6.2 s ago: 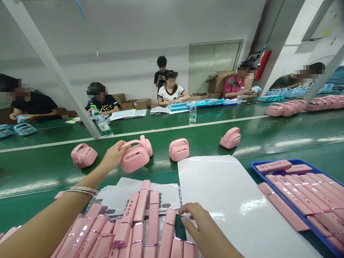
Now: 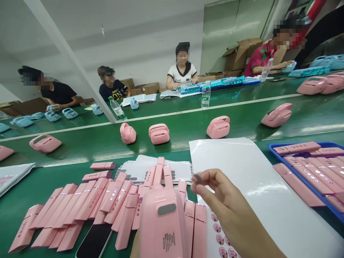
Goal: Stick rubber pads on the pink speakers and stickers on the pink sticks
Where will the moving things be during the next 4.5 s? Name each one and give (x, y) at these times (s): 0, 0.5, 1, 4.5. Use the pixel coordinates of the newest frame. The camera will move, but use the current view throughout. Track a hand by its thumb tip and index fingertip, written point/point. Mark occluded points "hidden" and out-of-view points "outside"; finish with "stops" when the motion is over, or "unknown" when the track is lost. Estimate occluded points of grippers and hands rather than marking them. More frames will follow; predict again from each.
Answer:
pink speaker with handle: hidden (154, 217) (152, 223) (120, 138)
pink speaker with handle: (127, 133) (127, 133) (127, 133) (143, 131)
gray rubber pad: (197, 178) (175, 231) (169, 245) hidden
right hand: (194, 185)/(196, 186) (179, 227)/(177, 233) (174, 236)/(174, 246) (178, 166)/(174, 168)

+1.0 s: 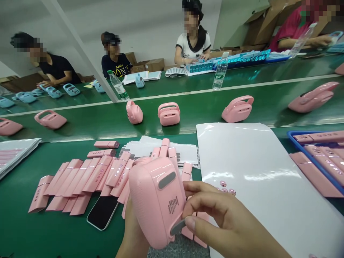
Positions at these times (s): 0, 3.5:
pink speaker with handle: (157, 201) (122, 117)
pink speaker with handle: (134, 113) (147, 111)
left hand: (150, 179)/(159, 185) (148, 106)/(143, 107)
right hand: (183, 219)/(183, 228) (183, 149)/(180, 151)

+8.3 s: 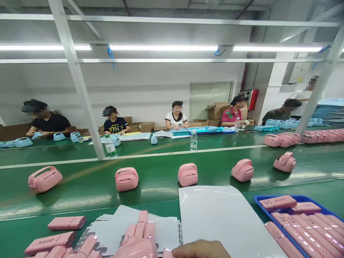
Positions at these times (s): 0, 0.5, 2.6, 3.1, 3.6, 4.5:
pink speaker with handle: hidden outside (168, 248) (172, 174) (185, 178) (185, 178)
gray rubber pad: (145, 244) (149, 222) (166, 210) hidden hidden hidden
gray rubber pad: (162, 246) outside outside hidden hidden hidden

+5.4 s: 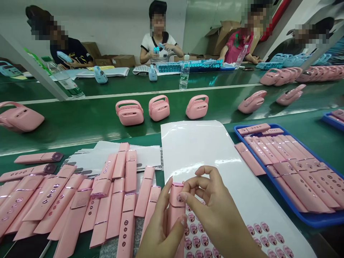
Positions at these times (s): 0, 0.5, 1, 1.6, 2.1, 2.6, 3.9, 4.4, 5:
pink stick: (176, 219) (178, 212) (194, 189) (228, 167) stops
pink stick: (145, 191) (145, 191) (145, 191) (141, 188) (142, 212) (159, 218) (166, 221) (161, 218) (205, 163)
pink stick: (151, 210) (151, 210) (151, 210) (151, 210) (151, 210) (151, 210) (151, 210) (155, 205) (159, 200)
round pink sticker: (180, 198) (180, 195) (196, 176) (223, 153) stops
round pink sticker: hidden hidden hidden hidden (186, 191) (181, 194) (172, 203) (166, 195) (202, 157)
left hand: (180, 210)/(168, 181) (182, 210)/(172, 181) (176, 190)/(177, 171) (137, 180)/(137, 165) (141, 193)/(143, 188) (166, 206)/(166, 193) (181, 215)/(174, 195) (173, 203)/(169, 190) (159, 200)/(157, 185)
right hand: (185, 190)/(193, 176) (186, 188)/(193, 177) (195, 187)/(195, 167) (191, 192)/(182, 175) (188, 189)/(185, 175) (182, 184)/(195, 176) (180, 195)/(188, 188) (173, 220)/(176, 184) (211, 165)/(207, 157)

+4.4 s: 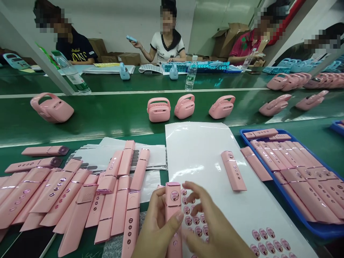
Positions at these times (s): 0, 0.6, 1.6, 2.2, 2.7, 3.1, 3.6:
pink stick: (174, 219) (213, 165) (225, 172) stops
pink stick: (164, 203) (165, 200) (164, 217) (178, 220) stops
round pink sticker: (175, 196) (208, 159) (221, 157) stops
round pink sticker: hidden hidden (198, 192) (196, 191) (183, 199) stops
left hand: (181, 204)/(175, 190) (163, 200)/(161, 185) (169, 201)/(167, 189) (188, 216)/(180, 197) (184, 214)/(178, 190) (187, 212)/(178, 190) (187, 215)/(179, 192)
right hand: (179, 221)/(182, 185) (217, 167)/(213, 159) (199, 190)/(193, 180) (197, 186)/(207, 176) (187, 190)/(194, 177) (184, 190)/(193, 178) (186, 194)/(193, 185)

